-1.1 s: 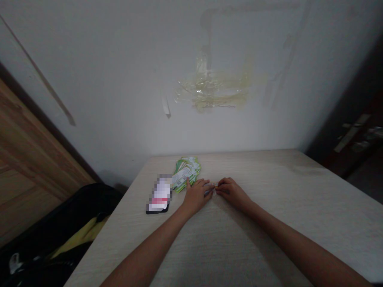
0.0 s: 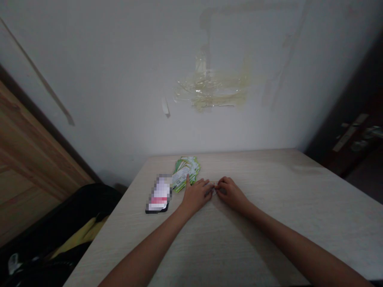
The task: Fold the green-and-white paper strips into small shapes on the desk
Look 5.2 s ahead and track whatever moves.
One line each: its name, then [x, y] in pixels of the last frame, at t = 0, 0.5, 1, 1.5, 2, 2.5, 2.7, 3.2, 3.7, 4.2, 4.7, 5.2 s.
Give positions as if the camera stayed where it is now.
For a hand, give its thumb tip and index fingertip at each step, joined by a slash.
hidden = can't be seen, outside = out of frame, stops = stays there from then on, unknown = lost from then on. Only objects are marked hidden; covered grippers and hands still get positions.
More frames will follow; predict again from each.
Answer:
right hand: [218, 190]/[215, 190] [219, 192]/[217, 189] [217, 191]/[216, 189] [220, 189]/[217, 189] [221, 192]/[214, 189] [222, 193]/[215, 187] [221, 194]/[216, 190] [222, 192]/[219, 190] [226, 186]/[223, 184] [227, 187]/[222, 181] [224, 188]/[224, 187] [222, 190]/[224, 188]

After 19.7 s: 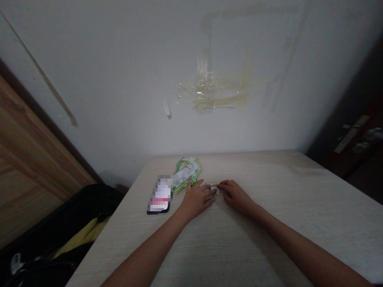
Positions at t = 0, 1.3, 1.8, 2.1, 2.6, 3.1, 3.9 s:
left hand: [215, 199]/[218, 192] [215, 192]/[216, 191] [216, 192]/[217, 190] [216, 192]/[217, 190] [215, 192]/[215, 187] [215, 190]/[215, 191] [218, 194]/[215, 189]

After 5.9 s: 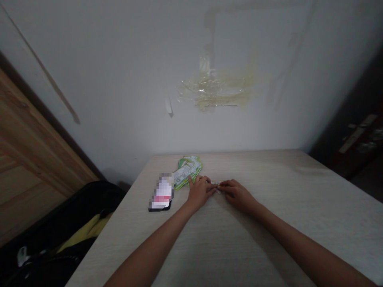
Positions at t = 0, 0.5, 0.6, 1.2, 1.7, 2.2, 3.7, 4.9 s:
left hand: [216, 189]/[218, 187] [215, 189]/[216, 185] [214, 189]/[215, 184] [210, 185]/[212, 178] [205, 183]/[205, 171] [205, 185]/[206, 181] [220, 193]/[208, 183] [208, 185]/[207, 183]
right hand: [226, 194]/[216, 189] [219, 192]/[219, 191] [219, 192]/[220, 192] [219, 192]/[219, 192] [219, 192]/[220, 192] [219, 193]/[219, 192] [225, 188]/[217, 188] [225, 190]/[217, 189]

